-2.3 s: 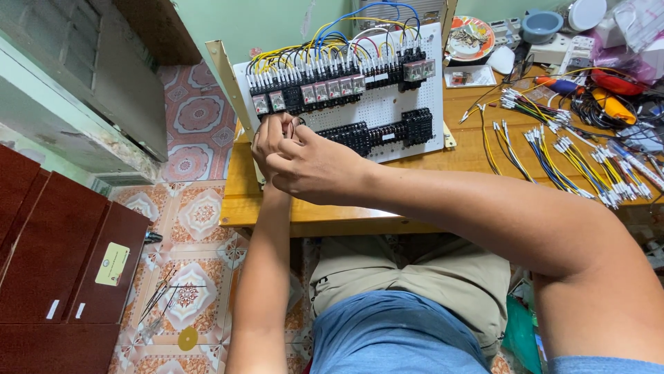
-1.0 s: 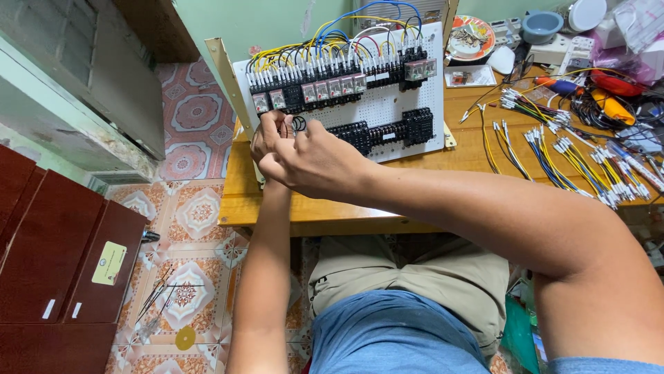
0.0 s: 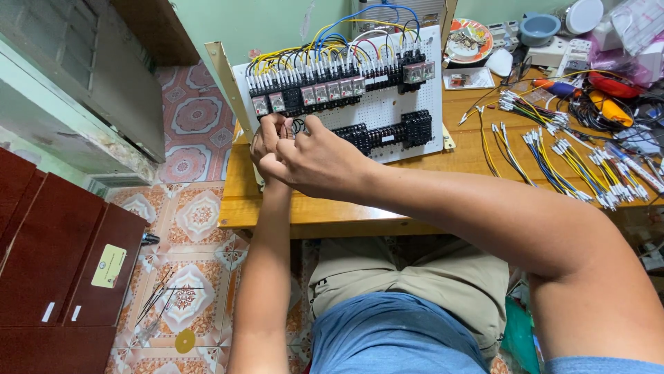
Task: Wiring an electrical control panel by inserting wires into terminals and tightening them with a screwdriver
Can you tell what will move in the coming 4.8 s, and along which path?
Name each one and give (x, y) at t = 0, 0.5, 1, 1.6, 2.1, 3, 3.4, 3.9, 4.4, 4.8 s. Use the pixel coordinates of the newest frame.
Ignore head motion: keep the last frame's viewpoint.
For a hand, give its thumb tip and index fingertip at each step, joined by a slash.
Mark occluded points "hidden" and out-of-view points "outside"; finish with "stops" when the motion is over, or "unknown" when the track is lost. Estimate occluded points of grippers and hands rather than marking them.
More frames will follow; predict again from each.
orange and blue screwdriver: hidden hidden hidden hidden (363, 116) (430, 155) (443, 160) (427, 173) (423, 172) (422, 176)
short dark wire with white ends: (284, 130) (285, 129) (285, 129) (284, 130) (281, 135) (386, 163) (398, 168) (389, 180) stops
left hand: (289, 117)/(283, 122) (290, 118)/(283, 123) (290, 118)/(283, 122) (289, 118)/(283, 122) (287, 117)/(282, 122) (399, 164)/(393, 155) (382, 172)/(383, 172) (371, 183)/(364, 181) (374, 186)/(371, 188) (375, 185)/(370, 184)
right hand: (298, 167)/(291, 159) (301, 160)/(295, 152) (298, 165)/(287, 157) (298, 161)/(294, 159) (378, 125)/(386, 106) (405, 164)/(401, 162) (415, 171)/(417, 166) (404, 191)/(405, 185) (408, 178)/(412, 173) (405, 179)/(406, 179)

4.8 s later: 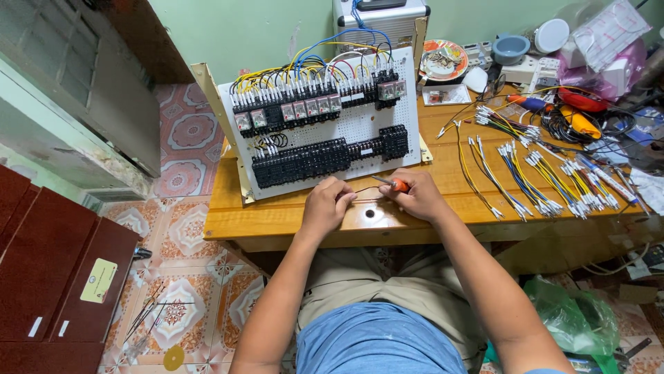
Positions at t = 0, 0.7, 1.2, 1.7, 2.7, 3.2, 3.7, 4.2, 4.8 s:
orange and blue screwdriver: (398, 186) (400, 186) (398, 184) (399, 187) (398, 188) (398, 187) (401, 184) (407, 179) (411, 181)
left hand: (355, 195)/(350, 194) (364, 199)/(362, 200) (367, 201)/(362, 205) (371, 194)/(364, 193) (371, 193)/(371, 191) (372, 192)/(371, 190) (367, 190)/(366, 187) (358, 182)/(353, 180) (358, 184)/(351, 183)
right hand: (383, 189)/(383, 189) (381, 193)/(382, 192) (382, 192)/(385, 190) (382, 194)/(386, 195) (380, 194)/(382, 193) (379, 193)/(382, 191) (382, 185)/(384, 184) (388, 179)/(390, 178) (390, 178)/(392, 178)

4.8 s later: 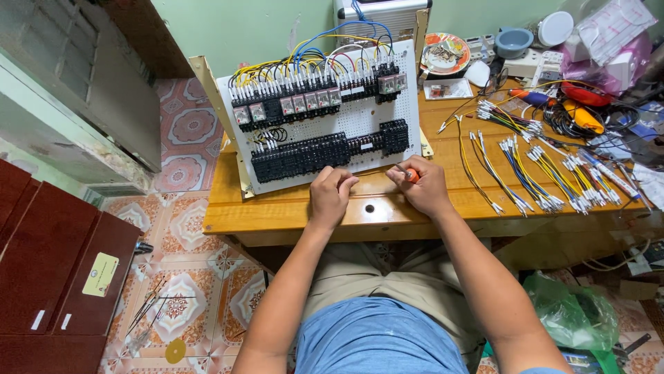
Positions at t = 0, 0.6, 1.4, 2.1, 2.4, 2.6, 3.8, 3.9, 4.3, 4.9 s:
orange and blue screwdriver: (411, 176) (415, 170) (424, 167) (424, 169) (423, 169) (423, 169) (398, 188) (398, 188) (400, 184) (402, 183)
right hand: (390, 173)/(392, 173) (391, 170)/(393, 166) (393, 167)/(397, 159) (395, 167)/(399, 161) (395, 167)/(399, 161) (394, 169)/(399, 162) (383, 179)/(381, 176) (383, 179)/(381, 176) (384, 181)/(382, 179) (385, 175)/(384, 170)

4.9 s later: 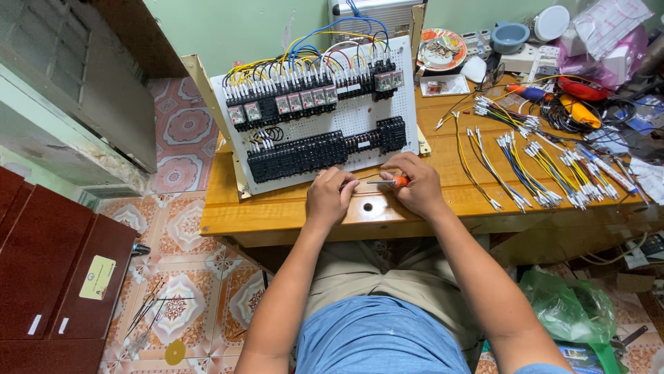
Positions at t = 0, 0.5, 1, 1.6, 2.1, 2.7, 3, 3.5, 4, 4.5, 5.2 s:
orange and blue screwdriver: (399, 181) (394, 185) (387, 187) (385, 189) (385, 190) (390, 188) (479, 144) (542, 99) (537, 103) (539, 94) (354, 124)
short dark wire with white ends: (370, 177) (367, 184) (367, 184) (365, 183) (367, 185) (367, 182) (427, 152) (521, 106) (515, 115) hidden hidden
left hand: (357, 182)/(353, 182) (361, 185)/(356, 184) (359, 187)/(355, 185) (356, 187)/(353, 185) (361, 188)/(355, 188) (361, 184)/(352, 178) (362, 181)/(351, 174) (365, 182)/(357, 180) (364, 182)/(357, 180) (363, 182)/(355, 180) (272, 144)/(274, 144)
right hand: (382, 173)/(382, 168) (380, 179)/(378, 176) (381, 186)/(378, 182) (380, 189)/(380, 181) (380, 190)/(380, 184) (380, 187)/(381, 184) (453, 140)/(456, 139) (520, 110)/(528, 110) (517, 116)/(524, 113) (521, 103)/(536, 105) (365, 134)/(361, 116)

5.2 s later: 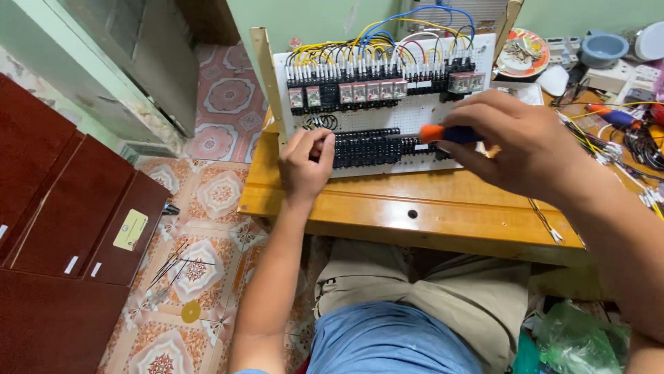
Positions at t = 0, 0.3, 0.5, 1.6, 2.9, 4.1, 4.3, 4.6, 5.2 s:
orange and blue screwdriver: (434, 133) (337, 121) hidden hidden hidden hidden hidden hidden (318, 135)
left hand: (330, 136)/(330, 137) (325, 134)/(325, 128) (327, 136)/(324, 127) (316, 138)/(317, 144) (307, 136)/(309, 149) (296, 133)/(303, 146) (297, 133)/(304, 145) (298, 130)/(302, 124) (314, 123)/(316, 112)
right hand: (444, 145)/(445, 126) (348, 128)/(345, 128) (327, 118)/(330, 125) (297, 141)/(294, 140) (307, 128)/(298, 121) (301, 127)/(293, 121) (300, 128)/(294, 121) (303, 130)/(310, 121) (319, 138)/(328, 130)

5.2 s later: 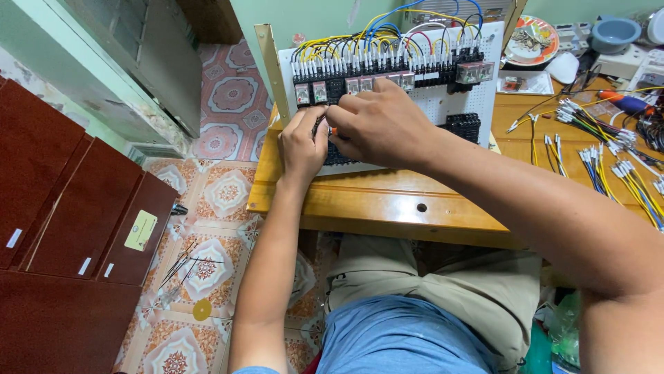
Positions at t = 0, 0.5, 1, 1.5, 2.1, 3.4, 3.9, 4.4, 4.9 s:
orange and blue screwdriver: (333, 131) hidden hidden hidden hidden hidden hidden (425, 153) (518, 202)
short dark wire with white ends: (316, 126) (323, 123) (319, 123) (317, 124) (314, 124) (314, 126) (315, 125) (351, 140) (464, 204)
left hand: (326, 119)/(328, 107) (332, 121)/(336, 113) (330, 115)/(333, 109) (328, 117)/(330, 106) (325, 113)/(323, 109) (327, 114)/(325, 108) (327, 114)/(325, 108) (357, 138)/(356, 135) (456, 211)/(463, 206)
right hand: (334, 134)/(343, 125) (328, 159)/(320, 155) (320, 166)/(308, 156) (320, 170)/(309, 164) (332, 157)/(325, 148) (332, 156)/(324, 144) (328, 156)/(319, 150) (403, 166)/(405, 159) (483, 204)/(480, 203)

